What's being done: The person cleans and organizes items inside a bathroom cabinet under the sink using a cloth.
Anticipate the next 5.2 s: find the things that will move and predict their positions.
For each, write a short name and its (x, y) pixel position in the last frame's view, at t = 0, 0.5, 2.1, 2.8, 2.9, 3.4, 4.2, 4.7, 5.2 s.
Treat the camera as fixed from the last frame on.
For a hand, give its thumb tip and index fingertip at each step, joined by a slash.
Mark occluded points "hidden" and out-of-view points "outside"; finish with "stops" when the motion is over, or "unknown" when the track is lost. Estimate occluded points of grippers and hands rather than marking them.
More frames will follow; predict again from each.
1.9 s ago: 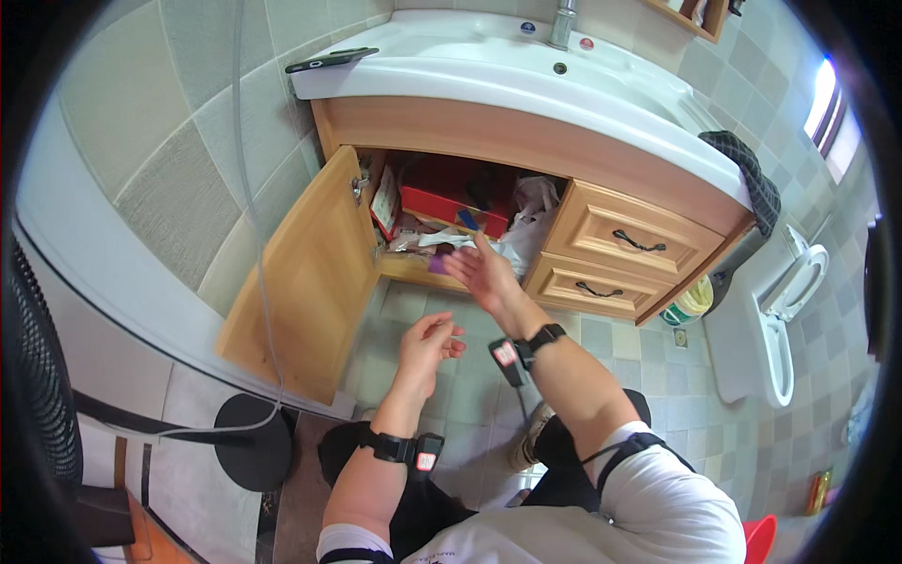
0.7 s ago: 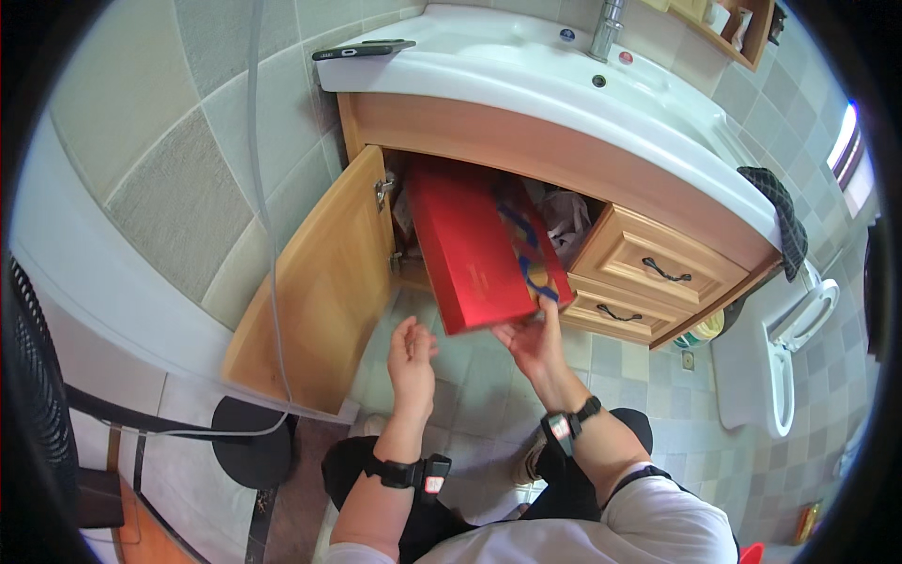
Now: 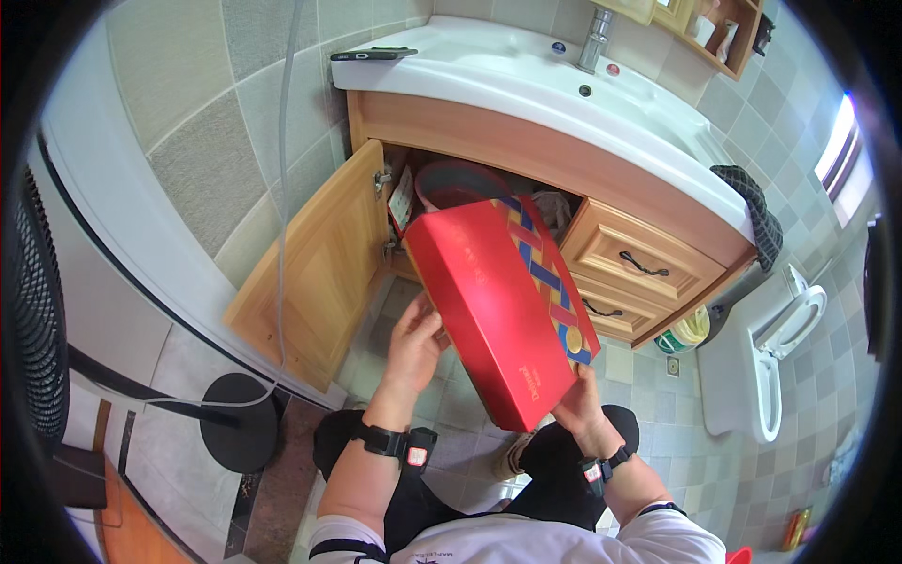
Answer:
red and gold gift box: (503, 307) (489, 353) (459, 364) (468, 331) (474, 329) (483, 332) (453, 367) (446, 376) (449, 382)
left hand: (432, 312)/(436, 288) (417, 330)/(418, 343) (415, 356)/(403, 363) (407, 298)/(409, 308) (415, 295)/(416, 307) (426, 297)/(424, 311) (408, 386)/(392, 380) (404, 391)/(389, 391) (409, 381)/(396, 389)
right hand: (583, 364)/(549, 352) (563, 339)/(547, 348) (499, 365)/(496, 367) (519, 328)/(509, 333) (527, 327)/(515, 331) (535, 340)/(527, 339) (491, 391)/(493, 376) (483, 385)/(488, 385) (487, 390)/(491, 399)

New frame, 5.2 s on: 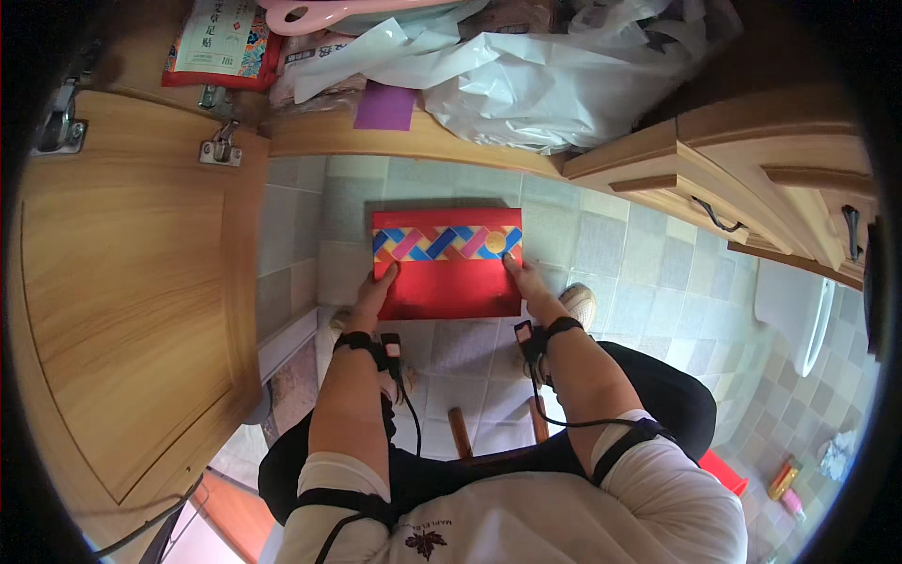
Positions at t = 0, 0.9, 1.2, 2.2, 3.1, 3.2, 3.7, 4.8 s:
red and gold gift box: (447, 264) (467, 311) (508, 366) (431, 410) (474, 481) (468, 469) (458, 499) (325, 409)
dark checked cloth: hidden hidden hidden (577, 235) (601, 316) outside (637, 265) (520, 413)
left hand: (391, 265)/(381, 268) (354, 365)/(370, 328) (369, 422)/(363, 362) (386, 459)/(343, 401) (425, 522)/(342, 482) (423, 508)/(343, 469) outside/(289, 500) (386, 526)/(313, 489)
right hand: (505, 256)/(513, 261) (558, 279)/(566, 268) unknown

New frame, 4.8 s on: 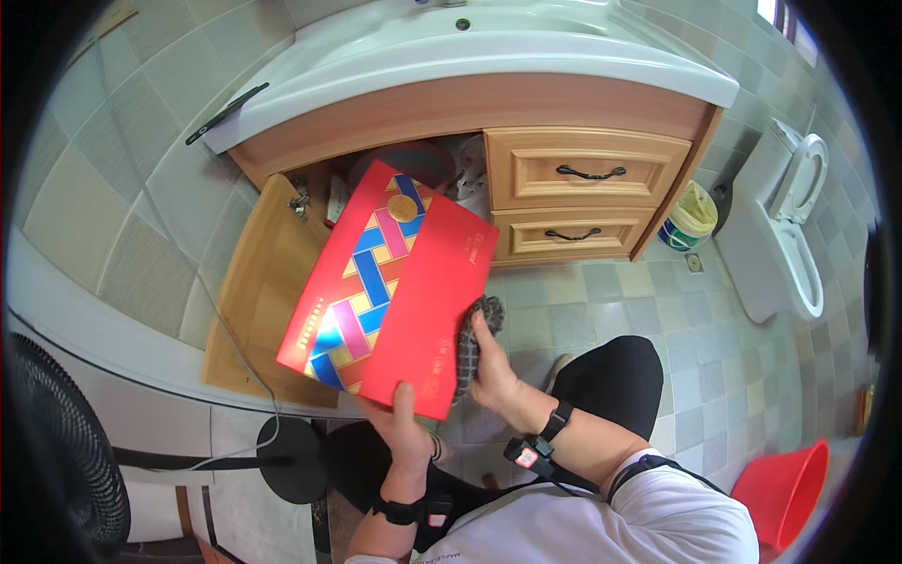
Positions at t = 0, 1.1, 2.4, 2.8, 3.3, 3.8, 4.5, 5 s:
red and gold gift box: (390, 286) (420, 302) (432, 329) (438, 326) (426, 335) (440, 350) (433, 373) (424, 362)
dark checked cloth: (476, 338) (443, 356) (515, 367) (534, 340) (486, 300) (510, 283) (483, 294) (485, 310)
left hand: (405, 386)/(370, 367) (409, 369)/(389, 350) (448, 378)/(459, 345) (367, 365)/(350, 347) (411, 374)/(387, 356) (413, 400)/(380, 369) (402, 416)/(365, 377) (413, 396)/(382, 369)
right hand: (474, 313)/(442, 320) (451, 427)/(441, 390) (522, 313)/(516, 318) (537, 312)/(533, 306) (506, 363)/(499, 337) (507, 306)/(514, 280) (477, 270)/(483, 259) (462, 349)/(473, 322)

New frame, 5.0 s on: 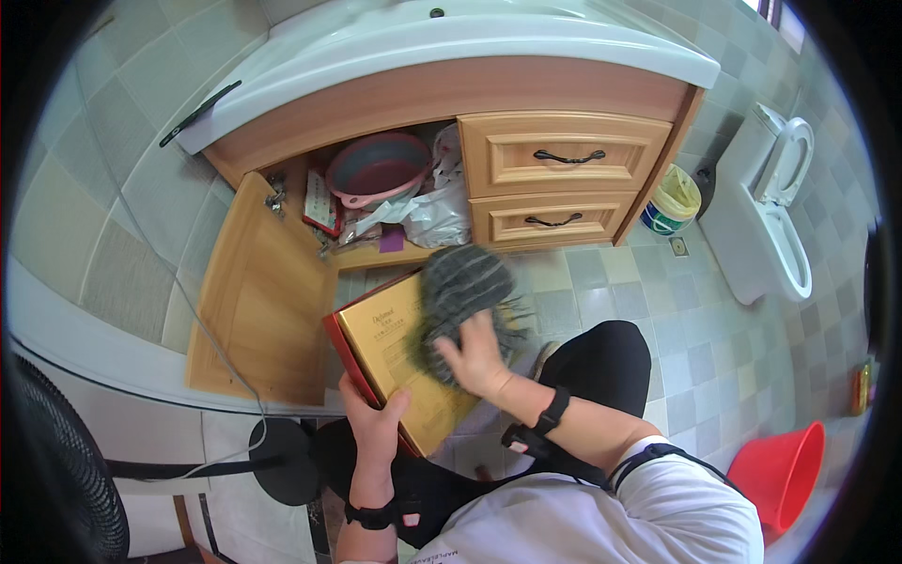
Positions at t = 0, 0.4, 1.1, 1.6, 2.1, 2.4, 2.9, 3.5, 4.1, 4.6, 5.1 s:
red and gold gift box: (406, 355) (376, 321) outside (641, 21) (638, 10) stops
dark checked cloth: (465, 299) (442, 298) (487, 331) (495, 336) (498, 338) (484, 341) (452, 316) (455, 308) (500, 309) (518, 314) (468, 315)
pink and teal basin: (378, 169) (378, 169) (378, 169) (378, 169) (378, 169) (378, 169) (378, 169) (366, 177) (405, 257) (421, 283) (391, 313)
left hand: (397, 390)/(364, 364) (338, 380)/(318, 357) unknown
right hand: (444, 340)/(454, 312) (454, 340)/(446, 314) (489, 321)/(490, 322) (491, 328)/(496, 328) (493, 333)/(499, 334) (482, 330)/(480, 330) (455, 320)/(456, 315) (457, 318)/(460, 311) (490, 255)/(484, 256) (495, 278)/(499, 271) (459, 347)/(462, 315)

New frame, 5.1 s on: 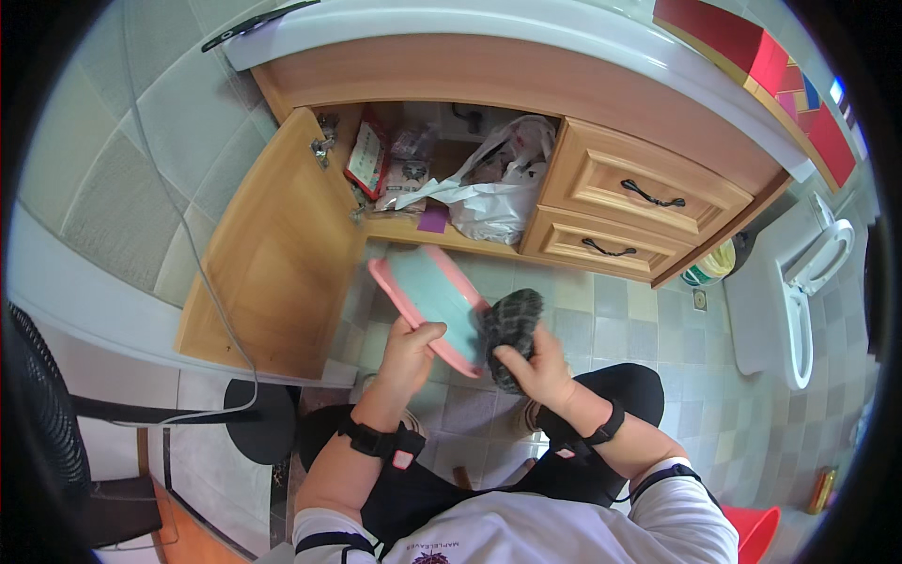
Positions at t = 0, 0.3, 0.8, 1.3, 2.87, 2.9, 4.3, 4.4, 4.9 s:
dark checked cloth: (509, 329) (474, 294) (469, 305) (477, 309) (491, 304) (487, 310) (495, 290) (512, 308) (501, 317)
pink and teal basin: (430, 307) (449, 315) (445, 308) (450, 330) (456, 315) (453, 314) (460, 300) (468, 302) (454, 296)
left hand: (440, 326)/(435, 301) (463, 355)/(465, 312) (456, 350)/(459, 298) (454, 326)/(461, 318) (452, 318)/(458, 319) (450, 314)/(457, 316) (472, 357)/(472, 303) (479, 368)/(485, 317) (469, 347)/(473, 317)
right hand: (492, 360)/(501, 327) (470, 330)/(469, 303) (457, 358)/(459, 335) (469, 321)/(475, 302) (473, 342)/(483, 311) (466, 362)/(476, 328) (497, 290)/(495, 271) (515, 264)/(511, 254) (504, 318)/(500, 304)

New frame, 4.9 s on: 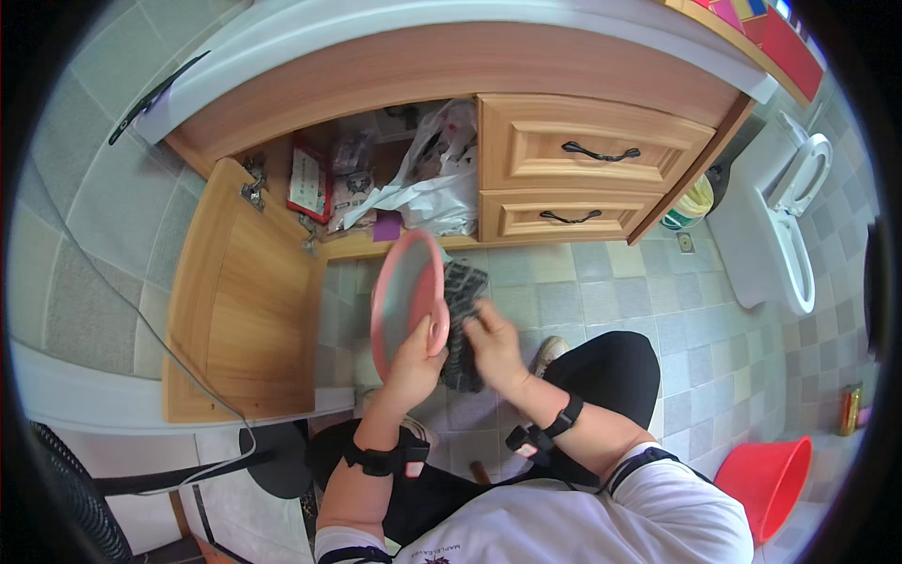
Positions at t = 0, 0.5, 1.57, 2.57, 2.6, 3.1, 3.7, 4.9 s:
dark checked cloth: (464, 317) (513, 306) (449, 315) (467, 309) (473, 309) (440, 312) (518, 327) (483, 261)
pink and teal basin: (413, 305) (432, 314) (425, 314) (433, 302) (437, 305) (428, 363) (431, 321) (414, 307)
left hand: (442, 351)/(439, 320) (456, 376)/(462, 363) (444, 346)/(444, 326) (443, 351)/(443, 327) (446, 355)/(446, 331) (430, 346)/(430, 322) (395, 366)/(400, 331) (471, 372)/(468, 333)
right hand: (467, 317)/(459, 304) (487, 246)/(494, 232) (443, 294)/(446, 255) (474, 293)/(475, 264) (480, 276)/(479, 252) (436, 312)/(440, 297) (500, 244)/(484, 245) (467, 279)/(478, 260)

